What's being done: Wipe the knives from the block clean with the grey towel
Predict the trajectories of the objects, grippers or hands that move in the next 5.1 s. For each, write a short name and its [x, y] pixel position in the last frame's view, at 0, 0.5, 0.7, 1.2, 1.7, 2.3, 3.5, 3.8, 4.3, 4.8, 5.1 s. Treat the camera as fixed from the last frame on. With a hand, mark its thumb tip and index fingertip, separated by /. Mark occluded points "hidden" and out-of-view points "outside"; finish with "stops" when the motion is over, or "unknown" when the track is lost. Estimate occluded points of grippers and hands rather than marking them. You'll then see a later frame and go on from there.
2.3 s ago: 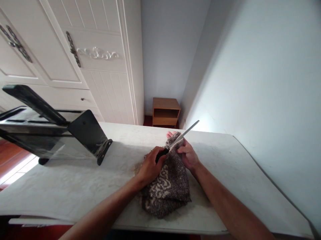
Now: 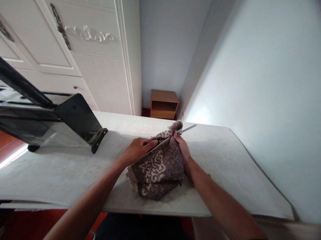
black-handled honing steel: [168, 137] [161, 141] [157, 141] [156, 138] [157, 138] [164, 136] [166, 140] stops
grey patterned towel: [159, 166] [163, 161] [166, 158] [170, 153] [165, 154] [158, 159] [156, 166] stops
left hand: [157, 141]/[149, 152] [146, 140]/[137, 153] [144, 142]/[137, 152] [141, 142]/[138, 144] [145, 142]/[140, 149] [146, 142]/[141, 149] [148, 148]/[145, 146] [148, 148]/[146, 143] [148, 150]/[147, 145] stops
right hand: [173, 131]/[169, 131] [179, 130]/[174, 132] [183, 129]/[178, 131] [188, 129]/[186, 127] [181, 127]/[176, 125] [171, 131]/[168, 130] [160, 143]/[160, 143] [161, 142]/[161, 142] [162, 141]/[162, 142] [162, 142]/[162, 142] [160, 143]/[161, 143]

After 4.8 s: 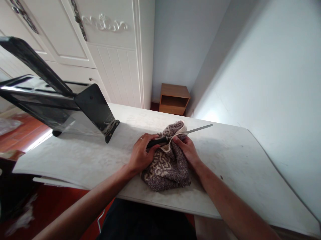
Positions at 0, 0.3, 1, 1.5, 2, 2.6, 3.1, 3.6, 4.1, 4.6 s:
left hand: [157, 144]/[158, 138] [158, 144]/[159, 140] [157, 140]/[160, 143] [160, 141]/[159, 139] [159, 141]/[160, 141] [151, 133]/[158, 143] [161, 144]/[159, 137] [154, 135]/[158, 142] [160, 141]/[160, 140] [159, 138]/[157, 151]

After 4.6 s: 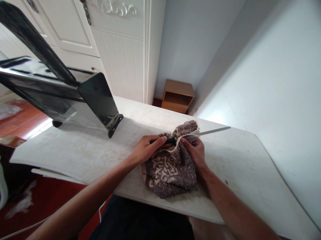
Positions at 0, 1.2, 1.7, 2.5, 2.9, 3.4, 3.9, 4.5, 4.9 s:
black-handled honing steel: [189, 137] [183, 129] [183, 130] [180, 132] [179, 130] [186, 128] [189, 129] [182, 131] [180, 132]
grey patterned towel: [172, 167] [172, 169] [173, 170] [174, 171] [173, 171] [171, 171] [171, 173] [172, 176] [171, 177]
left hand: [166, 137]/[163, 150] [167, 141]/[167, 137] [170, 150]/[170, 141] [170, 147]/[170, 145] [167, 143]/[168, 148] [161, 135]/[169, 144] [164, 139]/[168, 147] [170, 143]/[173, 154] [171, 150]/[174, 146]

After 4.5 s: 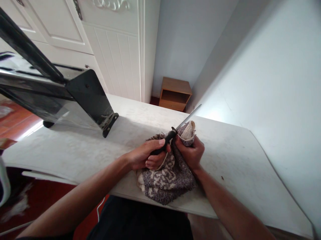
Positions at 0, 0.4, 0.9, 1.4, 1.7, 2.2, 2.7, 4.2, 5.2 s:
black-handled honing steel: [178, 129] [175, 129] [173, 132] [168, 130] [164, 127] [177, 126] [174, 115] [193, 123] [194, 127]
grey patterned towel: [168, 174] [167, 175] [167, 177] [168, 177] [168, 173] [167, 169] [167, 174] [178, 173] [171, 172]
left hand: [165, 141]/[169, 152] [166, 148]/[169, 144] [162, 152]/[167, 148] [157, 146]/[161, 145] [159, 137]/[156, 144] [170, 144]/[165, 150] [161, 144]/[162, 138] [168, 153]/[172, 147] [161, 144]/[163, 137]
right hand: [176, 137]/[180, 142] [175, 137]/[179, 141] [174, 141]/[177, 143] [174, 140]/[176, 142] [173, 136]/[174, 136] [183, 128]/[169, 135] [172, 153]/[169, 141] [192, 127]/[182, 140] [172, 139]/[173, 138]

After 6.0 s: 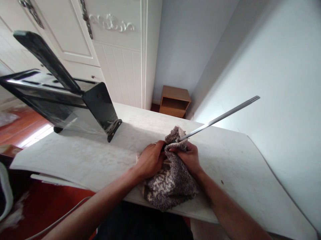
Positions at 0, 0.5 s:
black-handled honing steel: [198, 131] [190, 138]
left hand: [162, 153]/[165, 148] [156, 137]/[160, 140]

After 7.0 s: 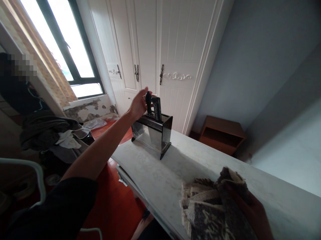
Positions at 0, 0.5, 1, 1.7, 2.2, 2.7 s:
grey patterned towel: [213, 210] [219, 220] [233, 231] outside outside outside
left hand: [148, 87]/[151, 94] [144, 142]/[142, 141] outside/[220, 212] outside/[262, 225] outside outside
right hand: [228, 185]/[226, 187] [230, 187]/[230, 185] [259, 208]/[247, 193] outside/[278, 229] outside outside

